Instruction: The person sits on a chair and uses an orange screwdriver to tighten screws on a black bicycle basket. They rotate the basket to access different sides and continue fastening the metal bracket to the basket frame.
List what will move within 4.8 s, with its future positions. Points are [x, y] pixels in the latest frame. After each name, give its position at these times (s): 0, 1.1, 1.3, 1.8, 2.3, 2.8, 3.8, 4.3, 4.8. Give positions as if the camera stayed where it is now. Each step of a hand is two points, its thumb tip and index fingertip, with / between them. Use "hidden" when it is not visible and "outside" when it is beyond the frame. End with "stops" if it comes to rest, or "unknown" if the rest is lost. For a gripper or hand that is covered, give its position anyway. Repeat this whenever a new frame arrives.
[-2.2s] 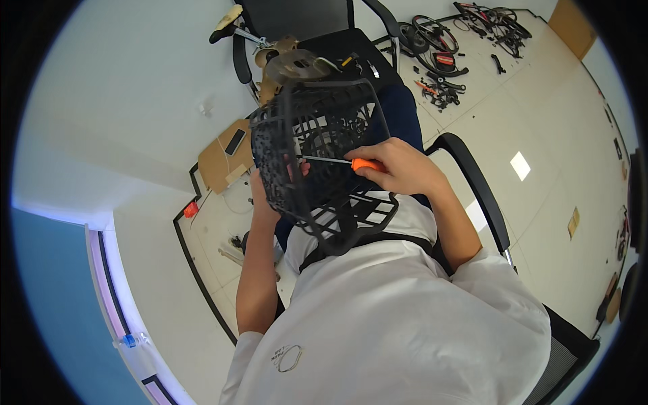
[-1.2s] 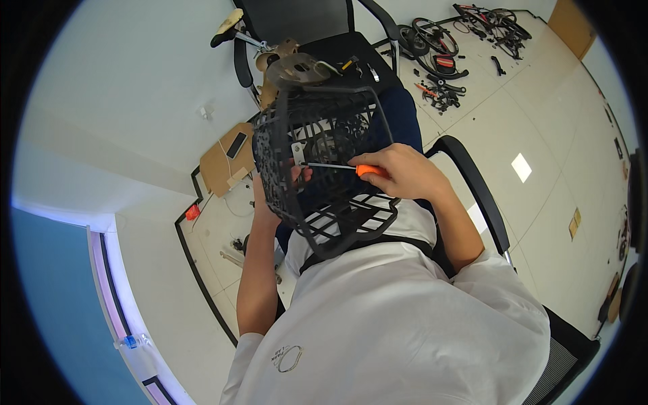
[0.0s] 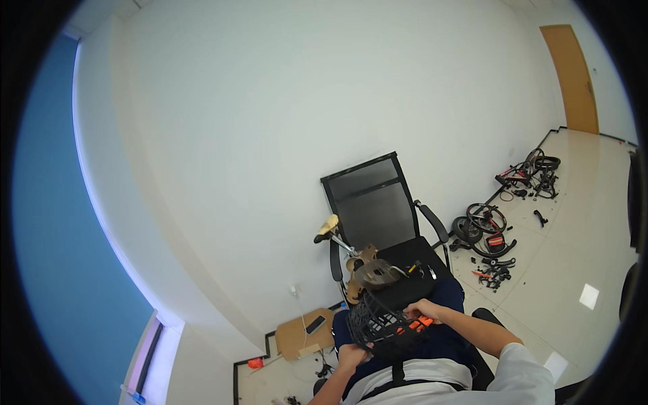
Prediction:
black plastic bicycle basket: [385, 325] [373, 309] [369, 321] [408, 313] [382, 319] [383, 330] [383, 331] [382, 326] [379, 325]
orange-handled screwdriver: [414, 325] [402, 312] [403, 309] [427, 315] [406, 320] [409, 321] [410, 319] [405, 327] [401, 325]
left hand: [371, 344]/[369, 351] [358, 338]/[362, 341] [354, 343]/[358, 346] [367, 343]/[366, 346] [372, 340]/[368, 350] [365, 347]/[364, 347] [369, 343]/[367, 343] [364, 342]/[359, 342] [358, 339]/[354, 339]
right hand: [406, 311]/[408, 319] [402, 310]/[404, 302] [399, 305]/[400, 306] [411, 311]/[408, 315] [413, 303]/[416, 309] [416, 314]/[415, 314] [414, 319]/[415, 315] [414, 316]/[415, 322] [409, 315]/[411, 320]

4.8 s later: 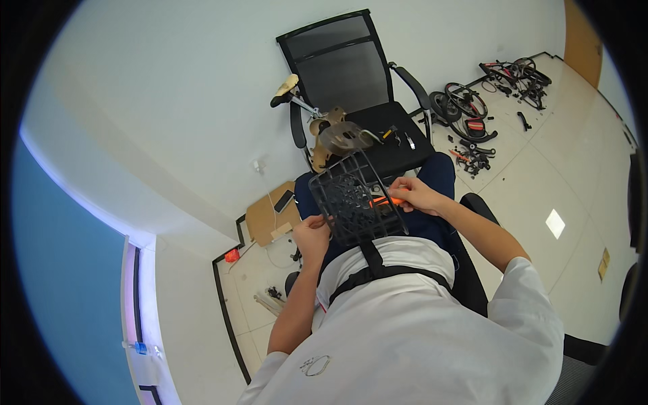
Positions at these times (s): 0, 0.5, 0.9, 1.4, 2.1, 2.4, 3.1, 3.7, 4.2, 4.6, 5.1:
right hand: [389, 189]/[391, 195] [394, 188]/[398, 191] [394, 196]/[396, 190] [393, 190]/[393, 191] [394, 189]/[393, 202] [392, 198]/[390, 193] [393, 203]/[391, 196] [395, 184]/[394, 188] [398, 181]/[398, 191] stops

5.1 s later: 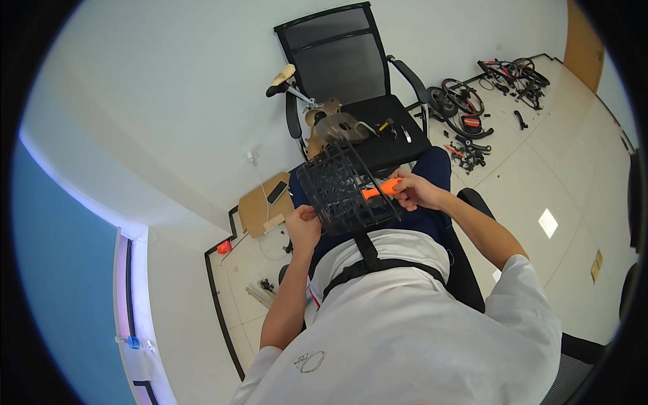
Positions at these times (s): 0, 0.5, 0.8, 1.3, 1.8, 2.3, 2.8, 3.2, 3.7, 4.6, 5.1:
right hand: [396, 169]/[396, 189] [393, 173]/[394, 186] [393, 173]/[398, 195] [391, 184]/[391, 186] [392, 175]/[390, 187] [392, 176]/[390, 185] [390, 193]/[390, 182] [394, 182]/[392, 181] [393, 175]/[395, 183] stops

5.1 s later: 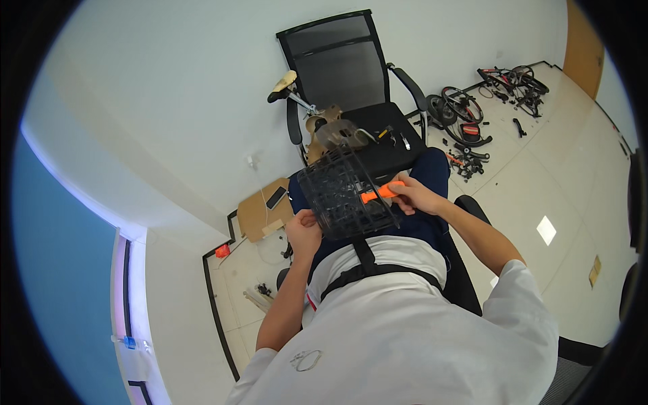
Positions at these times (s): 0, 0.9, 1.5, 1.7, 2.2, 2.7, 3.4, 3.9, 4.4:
black plastic bicycle basket: [344, 194] [352, 190] [356, 190] [351, 185] [352, 187] [354, 193] [347, 202] [356, 189] [367, 188]
orange-handled screwdriver: [372, 195] [377, 195] [379, 197] [374, 196] [380, 195] [379, 199] [375, 193] [383, 194] [393, 192]
left hand: [324, 216]/[319, 215] [332, 212]/[327, 213] [334, 211]/[327, 210] [332, 210]/[326, 211] [329, 210]/[324, 210] [328, 212]/[323, 212] [319, 215]/[317, 213] [335, 209]/[330, 208] [345, 207]/[338, 208]
right hand: [392, 180]/[391, 191] [393, 186]/[394, 191] [393, 186]/[395, 190] [394, 183]/[396, 188] [392, 187]/[396, 191] [389, 190]/[394, 195] [388, 182]/[391, 195] [393, 191]/[394, 188] [402, 195]/[398, 190]

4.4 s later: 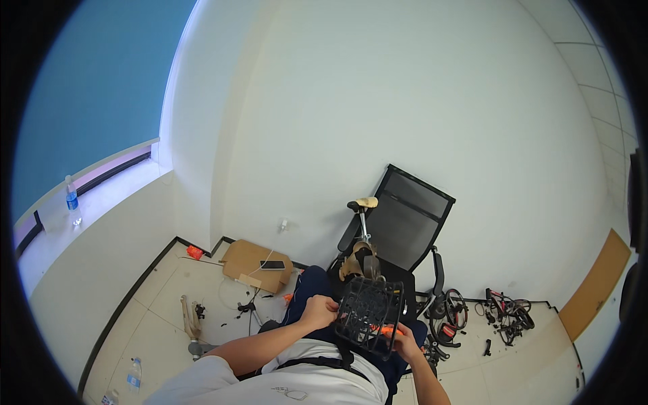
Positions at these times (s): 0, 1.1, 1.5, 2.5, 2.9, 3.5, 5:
black plastic bicycle basket: [369, 315] [363, 314] [358, 315] [349, 312] [345, 308] stops
orange-handled screwdriver: [382, 330] [377, 326] [374, 327] [370, 324] stops
left hand: [344, 316]/[336, 313] [335, 313]/[330, 310] [333, 315]/[327, 311] [324, 308]/[324, 307] stops
right hand: [386, 336]/[386, 331] [391, 332]/[390, 324] [384, 333]/[388, 327] [381, 329]/[384, 325] [386, 319]/[381, 327] stops

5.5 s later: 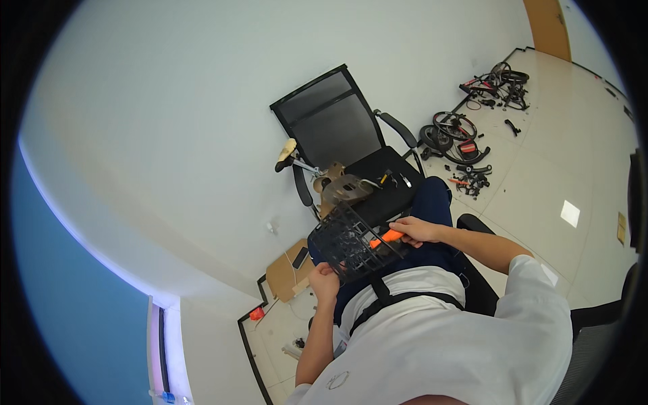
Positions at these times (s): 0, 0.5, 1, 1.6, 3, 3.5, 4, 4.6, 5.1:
right hand: [390, 227]/[397, 235] [391, 227]/[398, 233] [392, 225]/[397, 232] [395, 229]/[396, 231] [399, 231]/[396, 229] [396, 236]/[392, 230] [394, 231]/[398, 240] [403, 239]/[400, 234] [399, 236]/[396, 227]

